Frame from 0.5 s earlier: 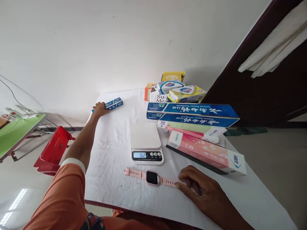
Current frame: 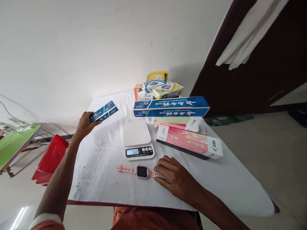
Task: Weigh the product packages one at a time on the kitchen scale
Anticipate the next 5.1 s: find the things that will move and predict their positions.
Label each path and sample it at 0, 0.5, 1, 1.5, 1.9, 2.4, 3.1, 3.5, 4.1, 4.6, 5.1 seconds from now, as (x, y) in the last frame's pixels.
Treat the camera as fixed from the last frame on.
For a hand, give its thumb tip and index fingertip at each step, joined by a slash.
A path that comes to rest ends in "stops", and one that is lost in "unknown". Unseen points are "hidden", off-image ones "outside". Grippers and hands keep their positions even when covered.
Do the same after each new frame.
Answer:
blue toothpaste box: (102, 113) (172, 139) (131, 138) (132, 134) (129, 135) (128, 133) (190, 133) (191, 133) (188, 134) stops
yellow and white soap box: (168, 91) (168, 91) (168, 91) (168, 91) (168, 91) (168, 91) (168, 91) (168, 91) (168, 91) (139, 89) (126, 137)
left hand: (101, 121)/(95, 115) (164, 146)/(164, 127) (122, 144)/(122, 133) (124, 141)/(125, 123) (116, 140)/(111, 116) (123, 139)/(125, 130) (184, 140)/(186, 126) (184, 142)/(183, 127) (168, 95)/(161, 86) (141, 103)/(133, 86) (128, 145)/(125, 132)
right hand: (155, 174)/(156, 176) (156, 166)/(165, 174) (158, 164)/(164, 172) (159, 162)/(166, 172) (159, 163)/(167, 172) (159, 162)/(167, 171) (157, 160)/(166, 169) (158, 161)/(165, 169) (159, 163)/(168, 172) (159, 162)/(166, 171) (160, 160)/(170, 171)

